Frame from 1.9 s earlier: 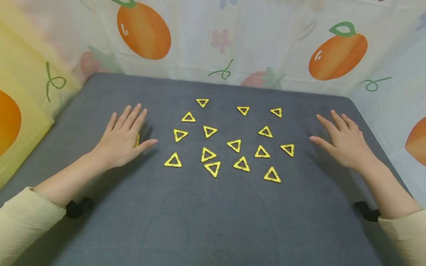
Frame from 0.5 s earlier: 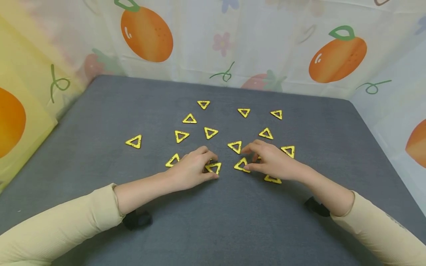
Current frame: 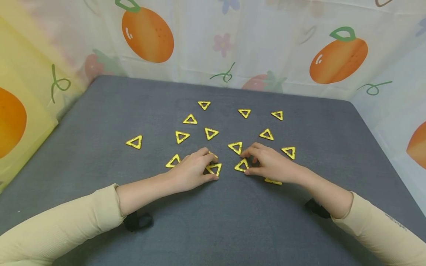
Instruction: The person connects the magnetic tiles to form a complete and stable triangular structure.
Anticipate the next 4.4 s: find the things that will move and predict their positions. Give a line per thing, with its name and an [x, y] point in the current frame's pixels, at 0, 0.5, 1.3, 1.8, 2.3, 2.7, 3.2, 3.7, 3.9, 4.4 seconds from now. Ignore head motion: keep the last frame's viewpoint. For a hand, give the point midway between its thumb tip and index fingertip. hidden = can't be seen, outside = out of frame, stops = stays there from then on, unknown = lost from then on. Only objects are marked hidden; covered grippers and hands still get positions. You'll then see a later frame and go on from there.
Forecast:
yellow and red triangular magnetic tile: [243, 166] [243, 166] [244, 169] [225, 191] [219, 202] stops
yellow and red triangular magnetic tile: [215, 169] [215, 169] [215, 169] [215, 169] [215, 169] [215, 169] [215, 169] [214, 168] [214, 169] [205, 177]
left hand: [214, 171] [214, 171] [213, 172] [214, 170] [213, 169] [213, 170] [213, 170] [213, 171] [213, 170] [204, 179]
right hand: [238, 165] [239, 167] [236, 170] [221, 187] [215, 198] [214, 198] [215, 198] [214, 201] stops

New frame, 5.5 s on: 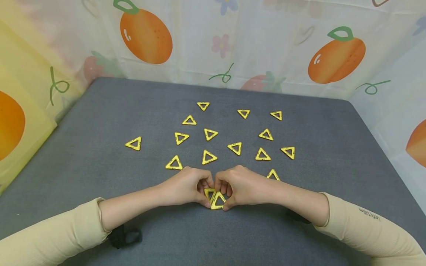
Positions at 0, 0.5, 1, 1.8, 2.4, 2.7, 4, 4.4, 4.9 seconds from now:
yellow and red triangular magnetic tile: [273, 176] [273, 176] [273, 176] [273, 176] [272, 177] [272, 177] [252, 178] [239, 184] [230, 193]
right hand: [217, 201] [219, 200] [220, 198] [257, 169] [269, 177] [270, 178] [248, 177] [235, 184] [228, 193]

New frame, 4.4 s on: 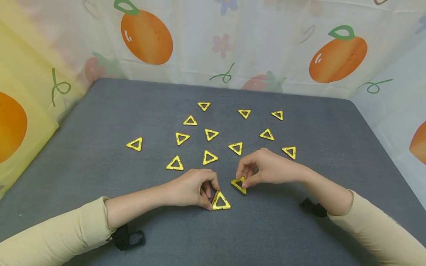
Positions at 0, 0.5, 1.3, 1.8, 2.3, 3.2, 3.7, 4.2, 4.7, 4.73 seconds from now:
yellow and red triangular magnetic tile: [240, 185] [231, 193] [227, 196] [226, 195] [226, 195] stops
left hand: [211, 200] [211, 200] [211, 200] [212, 199] [213, 198] [217, 198] stops
right hand: [236, 184] [229, 193] [224, 197] [222, 197] [221, 197] [227, 183] [256, 147] [281, 141] [286, 150] [286, 151]

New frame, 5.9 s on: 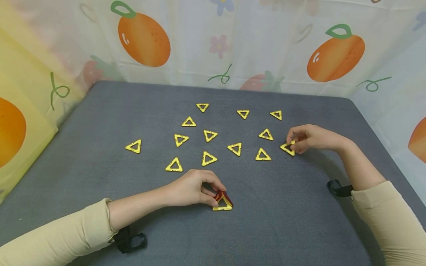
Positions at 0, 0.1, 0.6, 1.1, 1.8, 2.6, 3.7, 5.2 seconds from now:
yellow and red triangular magnetic tile: [223, 205] [223, 205] [223, 205] [223, 205] [223, 205] [223, 205] [222, 205] [264, 150]
yellow and red triangular magnetic tile: [218, 197] [218, 197] [218, 197] [218, 198] [217, 198] [217, 199] [219, 199] [262, 146]
yellow and red triangular magnetic tile: [227, 199] [227, 199] [227, 199] [227, 199] hidden hidden [225, 199] [268, 145]
yellow and red triangular magnetic tile: [288, 149] [288, 147] [273, 153] [250, 169] [222, 203] [219, 205] [222, 205] [264, 149]
left hand: [218, 199] [218, 199] [217, 199] [217, 198] [215, 198] [214, 199] [213, 204] [256, 149]
right hand: [284, 146] [283, 146] [269, 155] [244, 172] [222, 201] [220, 205] [225, 206] [264, 151]

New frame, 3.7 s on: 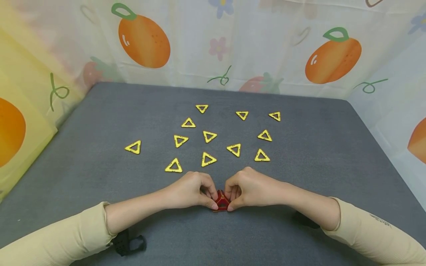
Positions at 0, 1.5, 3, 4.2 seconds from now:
yellow and red triangular magnetic tile: [222, 205] [263, 150] [300, 139] [299, 140]
yellow and red triangular magnetic tile: [218, 199] [261, 146] [298, 134] [296, 136]
yellow and red triangular magnetic tile: [225, 199] [267, 146] [303, 134] [303, 136]
yellow and red triangular magnetic tile: [222, 205] [264, 149] [300, 138] [300, 140]
left hand: [212, 204] [256, 150] [301, 143] [295, 132]
right hand: [225, 206] [263, 152] [299, 137] [297, 132]

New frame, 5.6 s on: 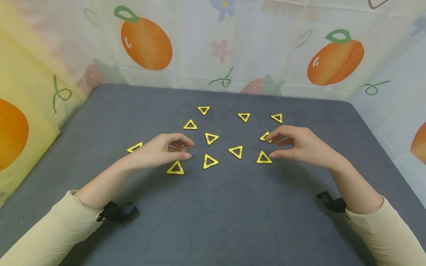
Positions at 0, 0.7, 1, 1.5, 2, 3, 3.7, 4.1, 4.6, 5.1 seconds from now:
yellow triangular magnetic tile: [278, 118] [278, 118] [278, 118] [278, 118] [278, 117] [280, 117] [279, 111] [264, 120] [240, 143] [232, 161]
left hand: [188, 152] [174, 166] stops
right hand: [263, 150] [265, 146] [272, 125] [276, 114] [275, 117] [278, 119] [271, 109] [256, 118] [239, 143] [221, 160]

